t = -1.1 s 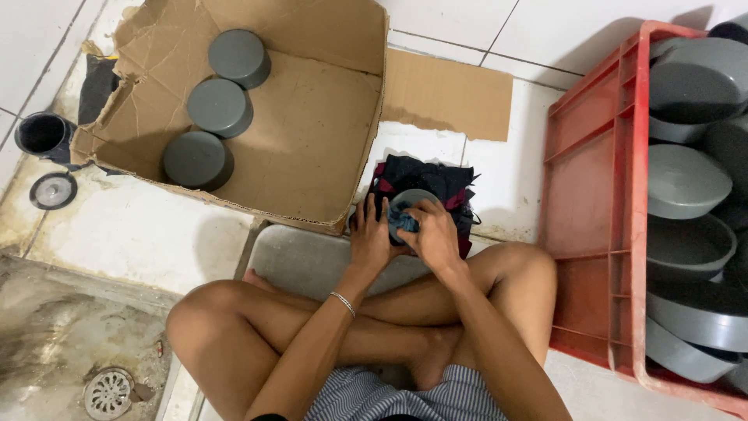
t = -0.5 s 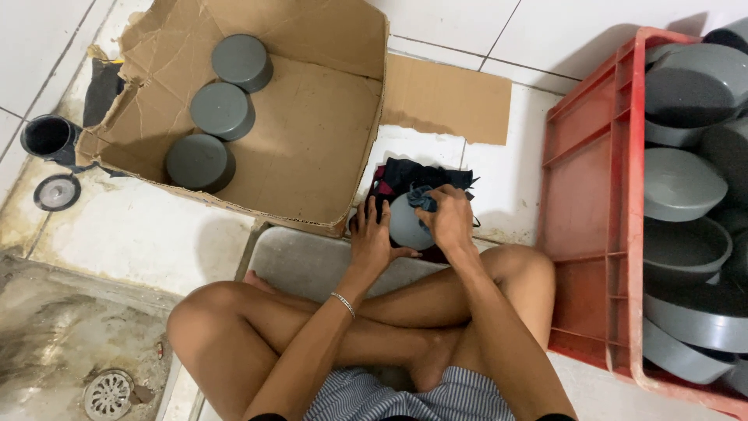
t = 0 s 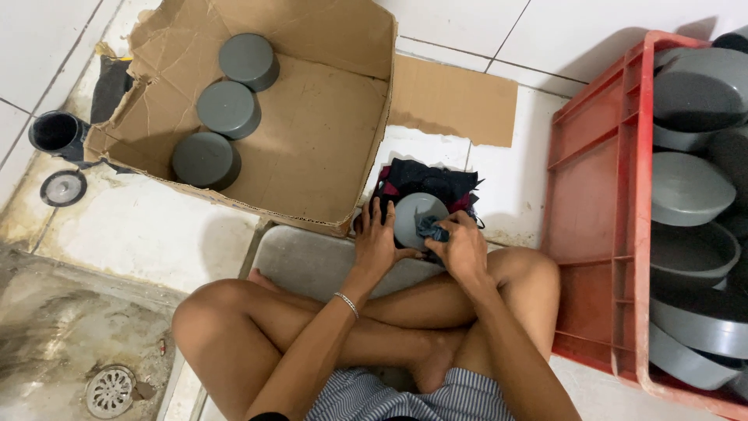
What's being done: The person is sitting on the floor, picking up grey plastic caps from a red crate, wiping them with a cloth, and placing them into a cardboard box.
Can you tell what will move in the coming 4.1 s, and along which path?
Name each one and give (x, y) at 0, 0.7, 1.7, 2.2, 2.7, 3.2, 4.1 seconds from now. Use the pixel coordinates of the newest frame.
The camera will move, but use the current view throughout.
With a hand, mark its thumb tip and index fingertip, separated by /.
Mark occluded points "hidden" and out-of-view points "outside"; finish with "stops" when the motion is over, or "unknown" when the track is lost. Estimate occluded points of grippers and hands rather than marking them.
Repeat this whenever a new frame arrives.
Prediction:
blue wiping cloth: (431, 228) (418, 209) (425, 205) (419, 209) (430, 211) (415, 242) (415, 246)
left hand: (423, 256)/(391, 201) (422, 257)/(390, 202) (424, 257)/(389, 201) (421, 256)/(390, 202) (423, 256)/(389, 202) (411, 254)/(390, 204) (394, 250)/(388, 204)
right hand: (429, 243)/(436, 230) (417, 224)/(420, 209) (423, 217)/(429, 202) (419, 223)/(422, 209) (430, 223)/(435, 208) (417, 258)/(416, 236) (417, 260)/(422, 246)

